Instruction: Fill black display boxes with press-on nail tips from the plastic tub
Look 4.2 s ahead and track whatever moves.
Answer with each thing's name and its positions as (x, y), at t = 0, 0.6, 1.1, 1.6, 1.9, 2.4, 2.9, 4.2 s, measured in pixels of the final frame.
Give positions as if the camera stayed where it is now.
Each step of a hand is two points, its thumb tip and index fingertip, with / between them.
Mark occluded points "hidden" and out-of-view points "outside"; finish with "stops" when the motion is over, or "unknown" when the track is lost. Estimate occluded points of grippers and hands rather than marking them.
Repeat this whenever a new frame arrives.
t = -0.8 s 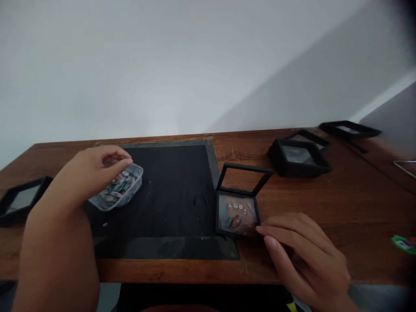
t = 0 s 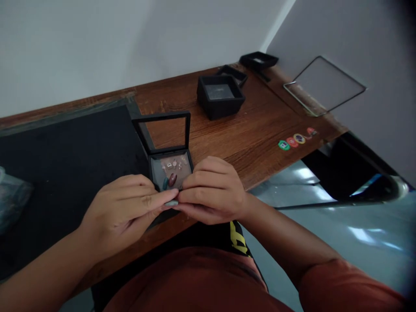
pale green nail tip: (172, 204) (172, 202) (183, 183) stops
mauve glossy nail tip: hidden hidden (155, 187) (144, 176) (147, 177) (165, 190) (168, 197) hidden
left hand: (165, 199)/(179, 193) (163, 200)/(179, 194) (148, 188)/(168, 177) (139, 179)/(151, 170) (143, 180)/(154, 170) (154, 191)/(165, 181) (159, 198)/(168, 191) (149, 213)/(164, 211)
right hand: (172, 208)/(177, 199) (178, 201)/(175, 198) (186, 181)/(185, 184) (185, 179)/(184, 185) (182, 185)/(181, 189) (175, 189)/(179, 187) (169, 201)/(171, 191) (176, 204)/(168, 208)

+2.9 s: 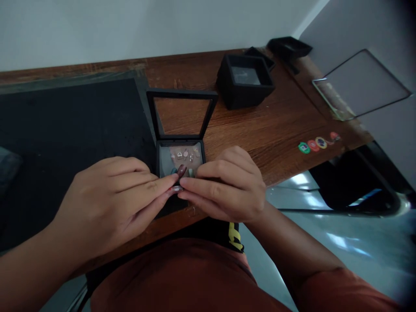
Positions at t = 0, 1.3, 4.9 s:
mauve glossy nail tip: (177, 188) hidden (192, 174)
left hand: (166, 188)/(176, 181) (153, 204)/(171, 203) outside
right hand: (178, 193)/(181, 182) (186, 197)/(177, 201) (197, 178)/(185, 168)

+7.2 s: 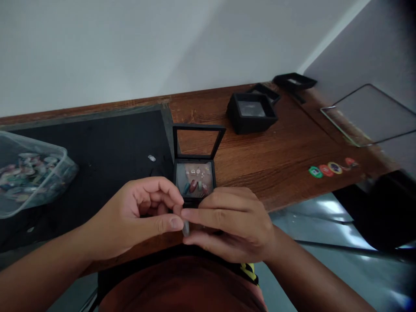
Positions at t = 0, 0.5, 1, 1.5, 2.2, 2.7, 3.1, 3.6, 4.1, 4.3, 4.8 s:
black hinged display box: (195, 166) (195, 166) (195, 166) (195, 166) (195, 166) (195, 166) (195, 166) (195, 166) (192, 168) (196, 171) (190, 185)
gray-blue nail tip: (186, 227) (213, 183) (210, 183) (208, 185) (208, 185) (208, 185) (208, 185) (208, 185) hidden hidden hidden
small pale nail tip: (151, 158) (152, 163) (153, 166) (153, 169) (155, 163) (148, 160) hidden hidden hidden hidden hidden
left hand: (187, 224)/(182, 211) (162, 171)/(161, 154) (148, 165)/(150, 163) (152, 168)/(154, 160) (152, 165)/(155, 161) (146, 160)/(153, 159) (147, 169)/(150, 168) (146, 176)/(154, 176) (176, 194)/(167, 158) (178, 196)/(163, 144) (186, 209)/(159, 141)
right hand: (181, 239)/(180, 215) (214, 189)/(211, 177) (212, 196)/(208, 179) (213, 199)/(218, 195) (213, 209)/(215, 200) (213, 204)/(214, 196) (212, 191)/(211, 182) (215, 191)/(219, 152) (224, 138)/(205, 132) (236, 132)/(211, 140) (212, 203)/(217, 194)

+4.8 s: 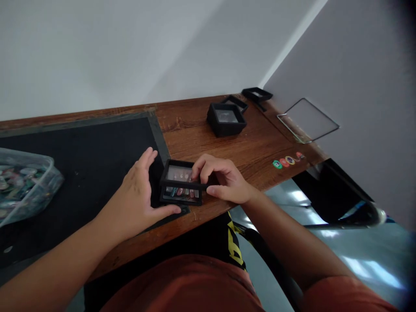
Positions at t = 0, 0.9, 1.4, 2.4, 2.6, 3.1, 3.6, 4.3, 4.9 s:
black hinged display box: (182, 183) (182, 187) (185, 190) (185, 191) (179, 181) (182, 179) (182, 181) (181, 183) (182, 185)
left hand: (179, 206)/(152, 145) (181, 208)/(168, 164) (184, 214)/(169, 170) (179, 213)/(169, 170) (178, 204)/(158, 164) (179, 203)/(161, 158) (177, 205)/(159, 156) (169, 184)/(163, 161) (168, 185)/(165, 164)
right hand: (202, 193)/(205, 187) (189, 216)/(184, 148) (194, 218)/(182, 159) (195, 223)/(183, 161) (200, 200)/(194, 150) (199, 184)/(193, 167) (194, 189)/(197, 170) (190, 191)/(195, 176) (190, 191)/(194, 179)

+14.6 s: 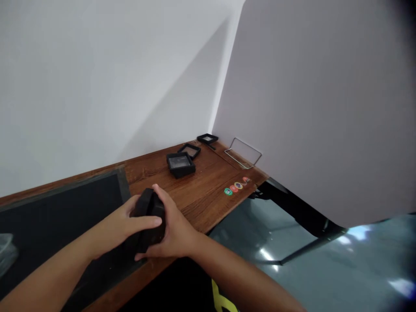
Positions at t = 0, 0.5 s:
black hinged display box: (147, 222) (138, 227)
left hand: (159, 218)/(155, 203) (149, 215)/(160, 208)
right hand: (135, 267)/(153, 186) (136, 262)/(152, 196)

